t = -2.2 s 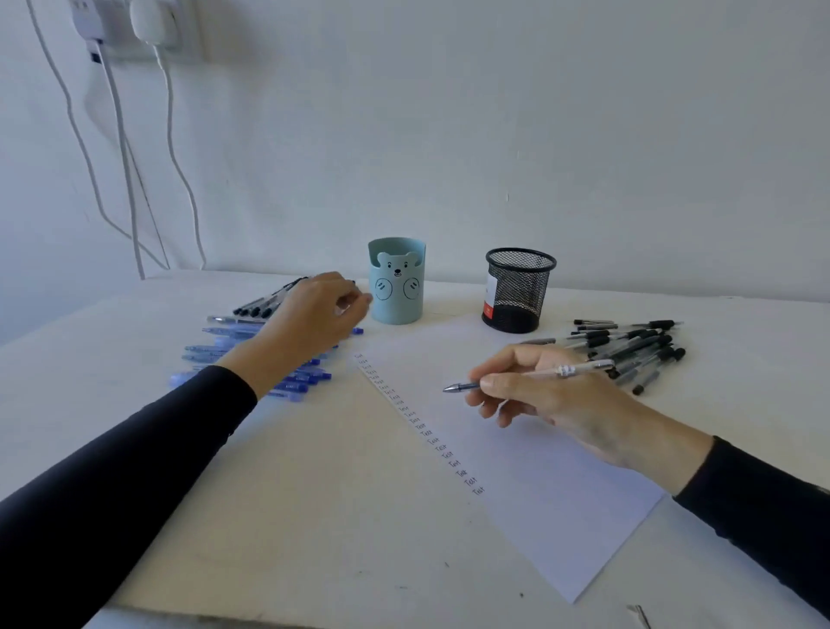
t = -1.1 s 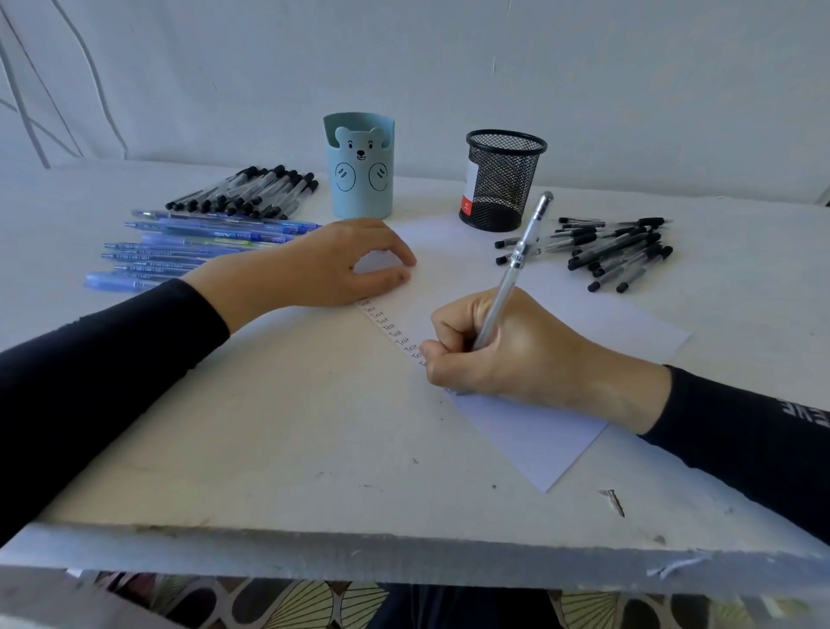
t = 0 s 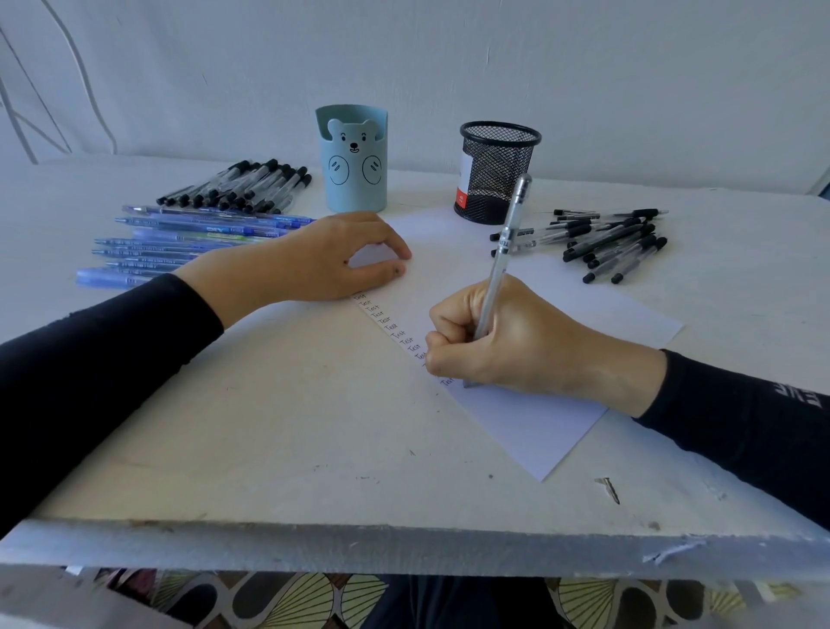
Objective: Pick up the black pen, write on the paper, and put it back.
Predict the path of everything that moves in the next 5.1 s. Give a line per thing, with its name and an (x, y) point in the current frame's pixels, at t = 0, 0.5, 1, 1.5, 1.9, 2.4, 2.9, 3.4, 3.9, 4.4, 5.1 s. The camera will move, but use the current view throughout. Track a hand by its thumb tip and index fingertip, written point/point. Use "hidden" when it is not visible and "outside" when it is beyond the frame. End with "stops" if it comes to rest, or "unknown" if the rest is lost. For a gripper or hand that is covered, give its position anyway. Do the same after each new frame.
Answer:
white and silver pen: (498, 275) (511, 261) outside outside outside hidden hidden hidden hidden hidden hidden
black pen: (529, 245) (529, 245) hidden hidden hidden hidden hidden hidden hidden (541, 241) (562, 193)
left hand: (400, 267)/(410, 256) (401, 266)/(410, 256) (587, 326)/(594, 329) outside outside outside outside outside (646, 268)/(671, 271) (414, 245)/(424, 244) (411, 254)/(425, 247)
right hand: (429, 357)/(484, 341) (411, 321)/(468, 331) (750, 220)/(677, 340) outside outside outside outside outside (750, 259)/(698, 275) (545, 236)/(519, 222) (603, 90)/(585, 194)

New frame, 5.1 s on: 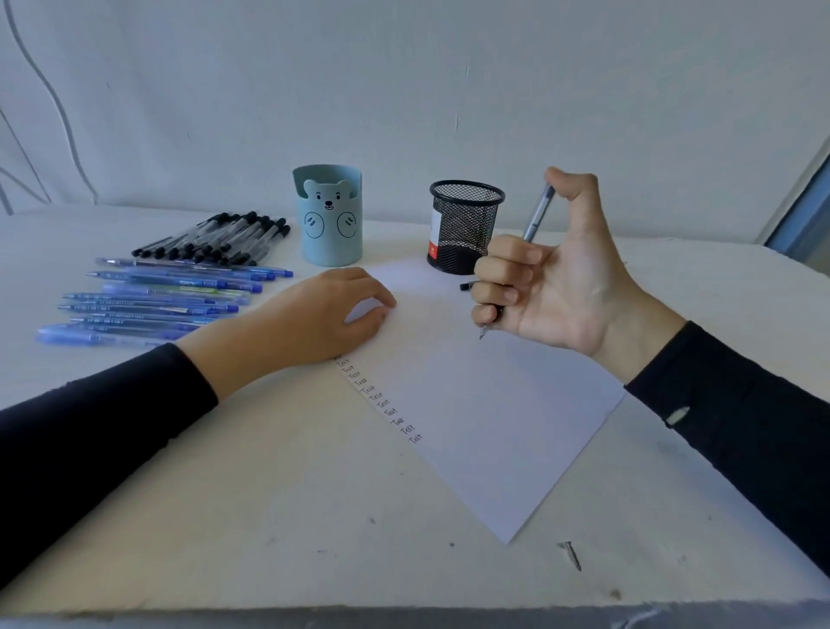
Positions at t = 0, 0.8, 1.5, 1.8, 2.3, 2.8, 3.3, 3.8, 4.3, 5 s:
black pen: (519, 257) (480, 340) (477, 343) (478, 340) (478, 339) (479, 337) (458, 322) (430, 342) (439, 353) (241, 175)
black pen: (493, 285) (493, 285) (493, 285) (493, 285) (493, 285) (493, 285) (493, 285) (493, 285) (499, 283) (446, 306)
left hand: (382, 308)/(396, 300) (383, 311)/(395, 303) (383, 309)/(396, 300) (382, 309)/(395, 299) (384, 309)/(395, 298) (383, 310)/(395, 300) (384, 309)/(394, 299) (377, 303)/(384, 299) (423, 320)/(425, 320) (239, 175)/(237, 175)
right hand: (549, 167)/(540, 257) (384, 396)/(452, 405) (394, 402)/(448, 408) (395, 402)/(452, 410) (400, 403)/(448, 412) (404, 401)/(457, 402) (421, 289)/(406, 301) (427, 342)/(404, 328) (508, 280)/(484, 260) (430, 314)/(425, 316)

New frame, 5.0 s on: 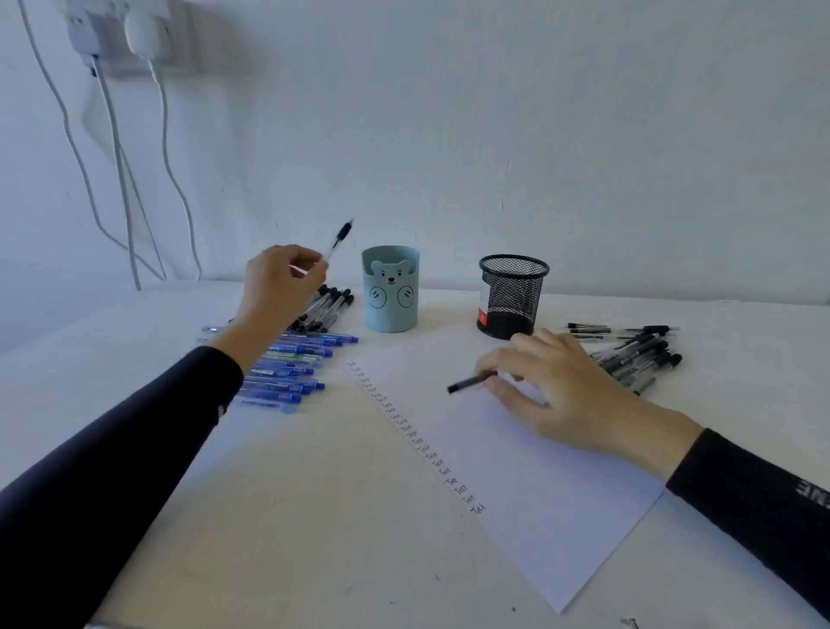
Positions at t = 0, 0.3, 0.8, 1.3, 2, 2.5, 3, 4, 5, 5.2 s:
black pen: (322, 259) (286, 290) hidden hidden hidden hidden hidden hidden hidden hidden
black pen: (499, 374) (508, 400) (501, 381) (536, 418) (532, 419) (532, 414) (530, 412) (520, 376) (484, 415) (490, 413)
left hand: (321, 260)/(318, 259) (288, 289)/(285, 297) (317, 270)/(318, 277) (462, 402)/(469, 381) (463, 401)/(469, 380) (462, 400)/(469, 379) (464, 401)/(471, 380) (451, 388)/(459, 381) (416, 364)/(423, 363) (467, 387)/(467, 382)
right hand: (485, 381)/(479, 381) (471, 440)/(501, 409) (461, 427)/(475, 398) (464, 430)/(448, 438) (449, 473)/(503, 483) (454, 468)/(506, 479) (458, 472)/(512, 478) (499, 353)/(472, 361) (482, 400)/(458, 385) (567, 351)/(548, 336)

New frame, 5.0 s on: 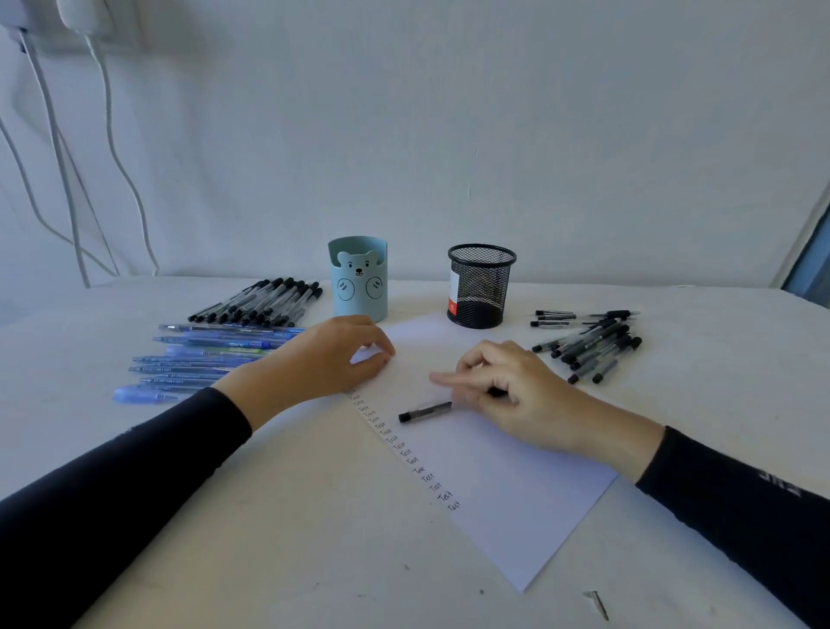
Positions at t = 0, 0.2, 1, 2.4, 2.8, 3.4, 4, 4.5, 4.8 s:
black pen: (454, 403) (460, 401) (223, 270) hidden hidden hidden hidden hidden hidden
black pen: (565, 340) (569, 342) (492, 361) (503, 404) (502, 406) (497, 411) (494, 413) (496, 411) (499, 386)
left hand: (386, 355)/(394, 354) (437, 376)/(437, 371) (219, 273)/(220, 290) (435, 394)/(443, 374) stops
right hand: (452, 388)/(428, 375) (535, 337)/(517, 324) (462, 367)/(446, 366) (416, 460)/(446, 461) (430, 458)/(486, 460) (427, 464)/(485, 466) (431, 470)/(483, 462) (438, 466)/(486, 462) (431, 403)/(466, 441)

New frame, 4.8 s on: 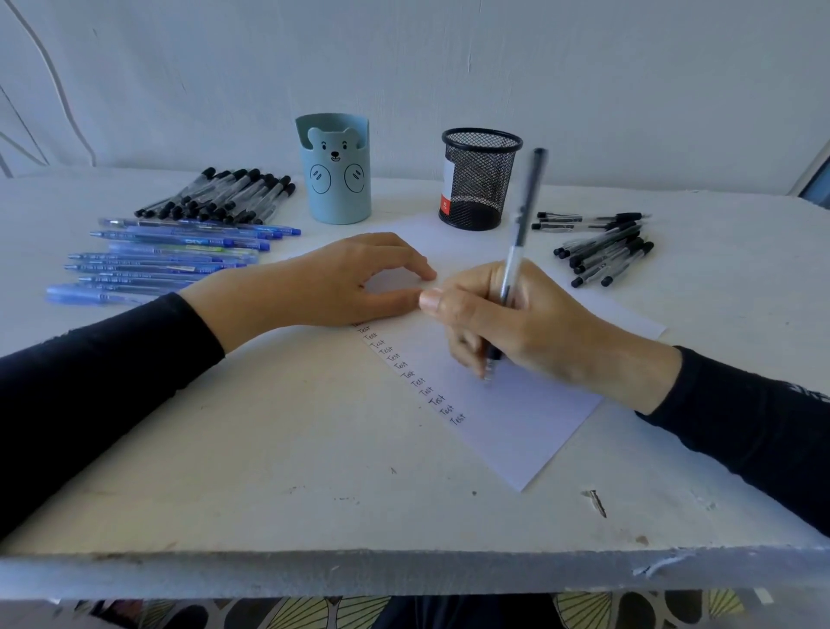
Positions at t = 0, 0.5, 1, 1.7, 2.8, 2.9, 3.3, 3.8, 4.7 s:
black pen: (514, 262) (470, 267) (446, 309) (446, 259) (135, 197) (132, 194) (114, 193) stops
black pen: (586, 243) (586, 243) (586, 243) (586, 241) (544, 234) (538, 227) (568, 245) (543, 209) (509, 298)
sheet of white paper: (485, 337) (485, 337) (463, 334) (455, 325) stops
left hand: (428, 296)/(434, 281) (404, 275)/(412, 263) (385, 270)/(395, 256) (418, 276)/(428, 265) (155, 178)/(153, 216) (151, 178)/(141, 217) (259, 164)/(272, 166) (399, 285)/(417, 259) (409, 279)/(415, 255)
right hand: (421, 298)/(461, 341) (451, 286)/(425, 259) (436, 306)/(406, 289) (583, 237)/(582, 244) (518, 233)/(521, 234) (508, 232)/(507, 226) (489, 250)/(495, 208) (487, 207)/(463, 169) (386, 343)/(443, 357)

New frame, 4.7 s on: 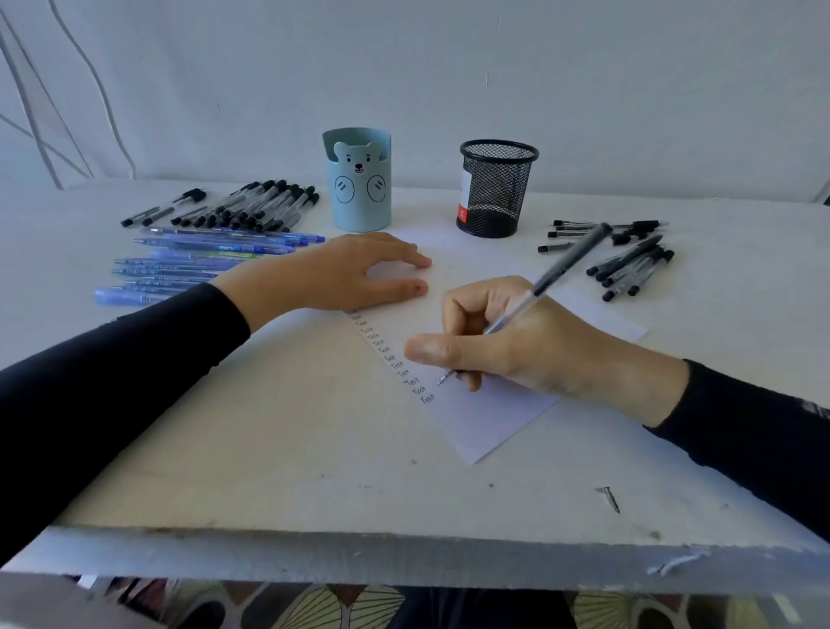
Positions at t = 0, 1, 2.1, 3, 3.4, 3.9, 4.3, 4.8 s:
black pen: (525, 302) (472, 304) (477, 300) (455, 290) (456, 315) (474, 312) (324, 86) (190, 197)
black pen: (581, 244) (581, 244) (581, 244) (581, 244) (581, 244) (586, 246) (546, 227) (466, 272)
left hand: (429, 285)/(434, 263) (425, 287)/(434, 263) (426, 286)/(432, 262) (404, 273)/(412, 257) (404, 276)/(412, 257) (452, 331)/(461, 309) (316, 129)/(318, 118) (220, 194)/(204, 204)
right hand: (409, 344)/(462, 358) (398, 363)/(460, 373) (408, 363)/(469, 372) (444, 302)/(426, 287) (437, 323)/(416, 305) (567, 248)/(549, 244) (524, 226)/(502, 227) (459, 281)/(447, 280)

